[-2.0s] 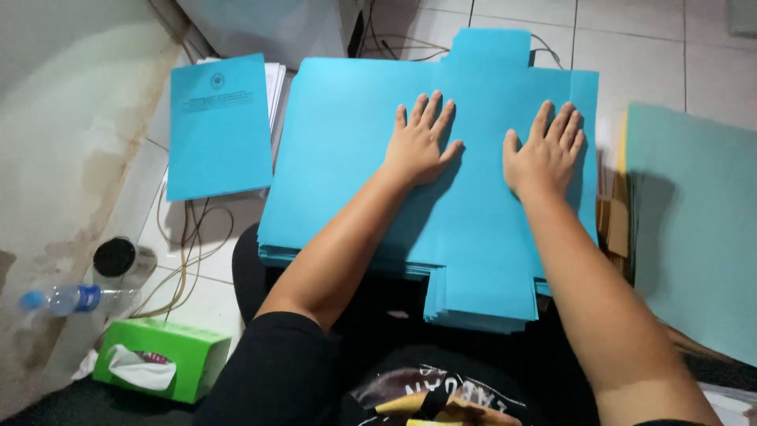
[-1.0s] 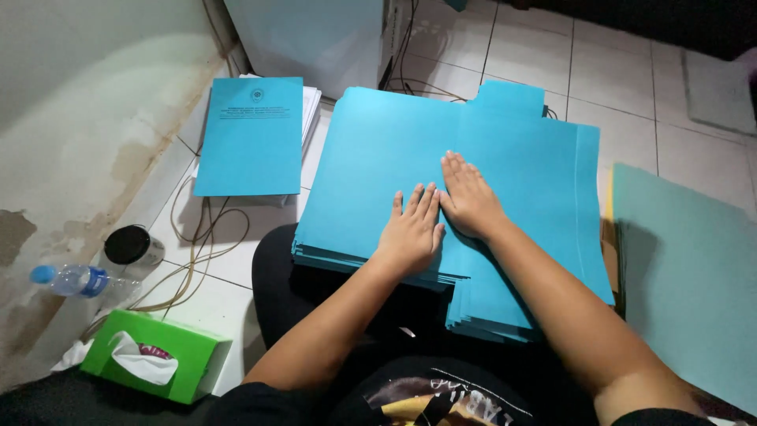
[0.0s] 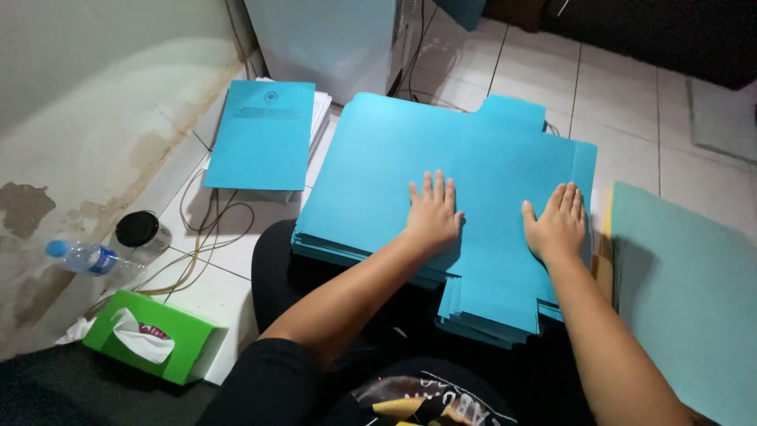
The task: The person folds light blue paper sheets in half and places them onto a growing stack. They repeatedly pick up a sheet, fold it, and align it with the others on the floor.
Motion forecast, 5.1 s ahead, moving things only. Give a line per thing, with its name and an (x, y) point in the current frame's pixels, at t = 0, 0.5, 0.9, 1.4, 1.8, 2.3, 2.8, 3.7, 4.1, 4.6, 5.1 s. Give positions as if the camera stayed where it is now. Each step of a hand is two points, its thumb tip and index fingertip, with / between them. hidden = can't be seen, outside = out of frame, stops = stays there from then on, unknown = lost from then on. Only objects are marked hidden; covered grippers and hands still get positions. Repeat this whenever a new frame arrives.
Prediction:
light blue folder with printed emblem: (261, 135) (261, 135) (261, 135) (261, 135) (261, 135) (261, 135) (261, 135) (260, 125) (423, 147) (452, 197) (458, 193)
left hand: (462, 213)/(449, 182) (479, 118)/(467, 99) (468, 168)/(462, 141) (443, 237)/(438, 201) (455, 236)/(445, 198) (507, 167)/(474, 121) (440, 231)/(448, 204) (278, 149)/(277, 140) (479, 252)/(472, 259) (384, 194)/(384, 181) (387, 193)/(389, 190)
right hand: (524, 205)/(562, 190) (528, 199)/(566, 181) (528, 199)/(565, 183) (436, 174)/(443, 144) (516, 157)/(552, 144) (527, 261)/(564, 241) (500, 259)/(534, 235) (372, 186)/(380, 162) (474, 201)/(472, 181) (499, 230)/(505, 204) (522, 231)/(529, 205)

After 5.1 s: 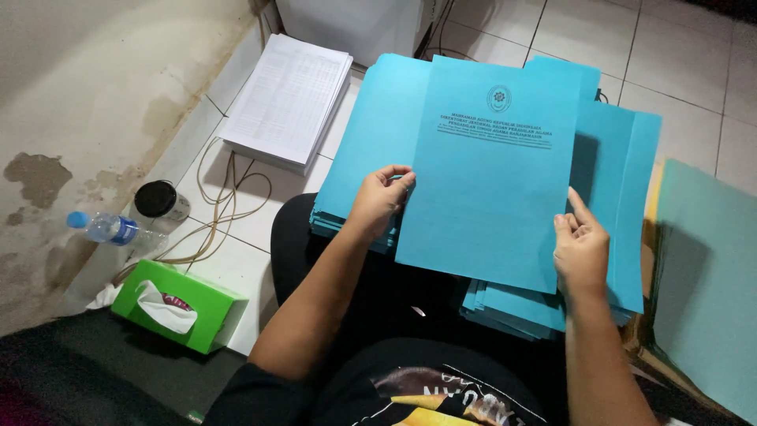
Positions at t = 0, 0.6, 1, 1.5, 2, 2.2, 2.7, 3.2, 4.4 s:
light blue folder with printed emblem: (491, 175) (546, 190) (546, 190) (550, 189) (552, 183) (550, 187) (542, 175) (480, 178) (489, 178)
left hand: (413, 175)/(415, 171) (481, 198)/(484, 160) (479, 216)/(488, 169) (479, 215)/(487, 169) (479, 215)/(486, 168) (479, 215)/(485, 169) (474, 197)/(486, 170) (298, 110)/(370, 79) (502, 145)/(514, 117)
right hand: (561, 222)/(572, 194) (627, 234)/(636, 212) (623, 234)/(638, 212) (632, 225)/(637, 206) (624, 220)/(654, 192) (623, 217)/(646, 196) (559, 177)/(519, 185) (477, 196)/(473, 172) (579, 285)/(575, 234)

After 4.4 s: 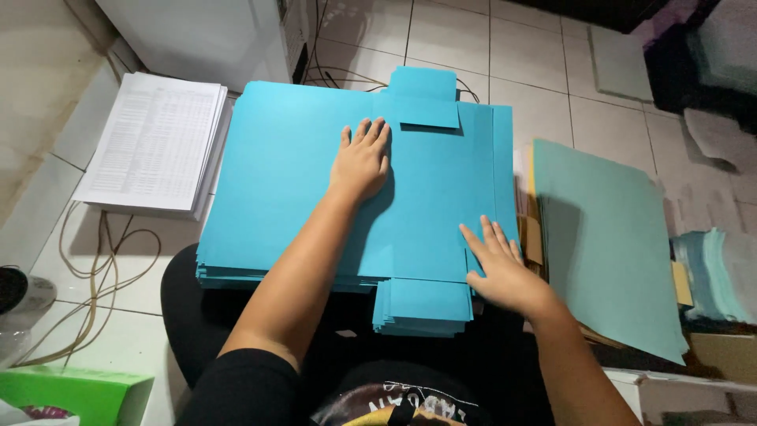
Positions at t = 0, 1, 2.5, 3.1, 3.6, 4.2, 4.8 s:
left hand: (383, 156)/(388, 127) (394, 156)/(394, 128) (388, 154)/(386, 128) (398, 168)/(391, 138) (393, 174)/(387, 145) (396, 138)/(382, 108) (398, 198)/(392, 168)
right hand: (474, 275)/(463, 227) (459, 137)/(476, 111) (390, 118)/(403, 98) (466, 209)/(491, 186) (462, 212)/(486, 186) (464, 211)/(486, 183) (458, 248)/(486, 216)

